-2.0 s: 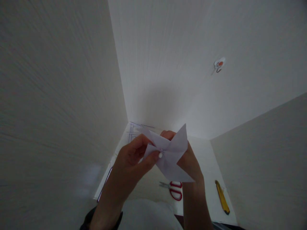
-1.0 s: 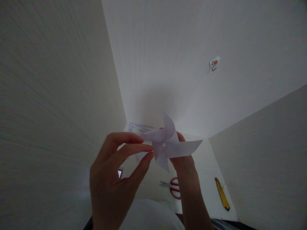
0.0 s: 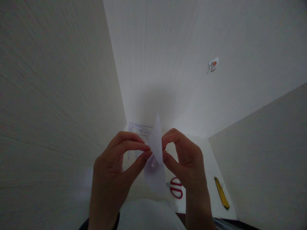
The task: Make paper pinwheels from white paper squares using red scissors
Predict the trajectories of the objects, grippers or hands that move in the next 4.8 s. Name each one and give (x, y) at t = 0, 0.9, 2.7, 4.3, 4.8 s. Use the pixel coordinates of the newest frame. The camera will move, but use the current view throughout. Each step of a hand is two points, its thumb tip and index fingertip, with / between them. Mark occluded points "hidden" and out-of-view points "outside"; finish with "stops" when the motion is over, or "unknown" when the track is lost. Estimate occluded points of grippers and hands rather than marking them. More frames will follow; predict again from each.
white paper pinwheel head: (155, 152) (160, 145) (178, 128) (163, 137) (165, 136)
left hand: (149, 150)/(150, 150) (146, 143)/(149, 142) unknown
right hand: (156, 151)/(159, 151) (165, 146)/(161, 144) (172, 130)/(174, 124) (161, 140)/(158, 133) (162, 138)/(159, 133)

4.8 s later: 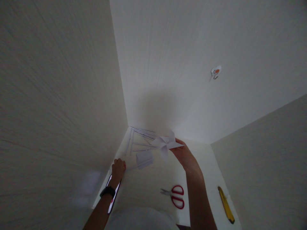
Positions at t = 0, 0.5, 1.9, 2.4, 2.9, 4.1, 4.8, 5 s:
white paper pinwheel head: (167, 143) (170, 142) hidden hidden hidden (181, 175) (182, 200) (170, 181)
rolled white paper stick: (131, 168) (136, 163) (160, 193) (149, 194) (154, 200) hidden hidden hidden
left hand: (128, 165)/(127, 160) (132, 162)/(131, 157) (161, 153)/(164, 151) (171, 163)/(165, 160) (172, 160)/(174, 161) (183, 182)/(175, 168) (181, 198)/(171, 181) (170, 180)/(164, 169)

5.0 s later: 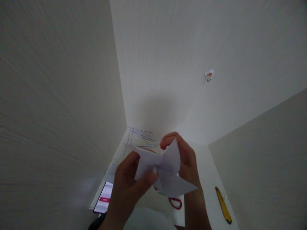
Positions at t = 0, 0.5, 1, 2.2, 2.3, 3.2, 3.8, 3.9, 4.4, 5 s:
white paper pinwheel head: (160, 170) (147, 145) (144, 142) (149, 124) (147, 125) (161, 137) (163, 138) (163, 138) (161, 139) (147, 131)
rolled white paper stick: hidden (137, 182) (138, 177) (142, 165) (141, 162) (151, 171) (152, 173) (152, 173) (151, 170) (148, 164)
left hand: (159, 169)/(155, 160) (147, 145)/(146, 148) (144, 141)/(142, 145) (147, 152)/(146, 151) (146, 153)/(146, 151) (155, 162)/(155, 162) (157, 163)/(157, 163) (157, 163)/(157, 163) (153, 163)/(153, 162) (149, 158)/(148, 156)
right hand: (164, 151)/(160, 148) (138, 198)/(132, 184) (133, 190)/(132, 189) (141, 170)/(139, 170) (151, 157)/(150, 155) (162, 138)/(163, 136) (163, 138)/(164, 136) (163, 139)/(165, 137) (165, 141)/(165, 134) (150, 165)/(149, 161)

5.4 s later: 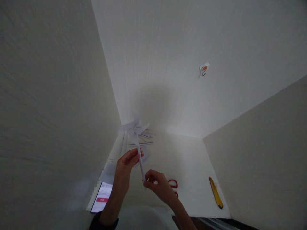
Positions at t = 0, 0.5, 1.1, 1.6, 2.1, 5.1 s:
white paper pinwheel head: (135, 130) (149, 121) (152, 128) (154, 129) (160, 132) (200, 141)
rolled white paper stick: (141, 160) (149, 155) (158, 158) (160, 158) (165, 161) (207, 159)
left hand: (141, 154)/(140, 150) (153, 153)/(152, 150) (168, 159)/(166, 155) (168, 157)/(168, 156) (173, 158)/(173, 157) (130, 149)/(126, 147)
right hand: (145, 184)/(145, 182) (150, 176)/(151, 176) (166, 179)/(167, 178) (172, 179)/(172, 178) (172, 173)/(173, 173) (185, 178)/(186, 177)

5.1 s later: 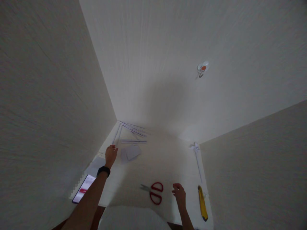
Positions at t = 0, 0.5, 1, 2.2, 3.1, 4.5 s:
rolled white paper stick: (119, 137) (118, 136) hidden (161, 156) (120, 169) (96, 141)
right hand: (172, 183)/(173, 182) (167, 184)/(168, 183) (165, 185)/(165, 184) (158, 161)/(159, 161) (133, 169)/(133, 168) (133, 154)/(134, 150)

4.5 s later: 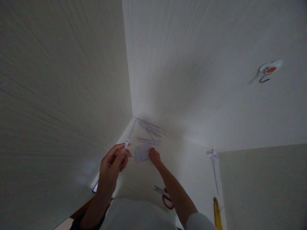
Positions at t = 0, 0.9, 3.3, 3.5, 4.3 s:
rolled white paper stick: (126, 148) hidden (133, 157) stops
white paper square: (145, 153) (145, 153) (147, 153) (147, 154) (151, 159)
right hand: (148, 153)/(149, 150) (158, 162)/(160, 159) (149, 157)/(150, 153) (150, 158)/(151, 155) (156, 157)/(156, 153)

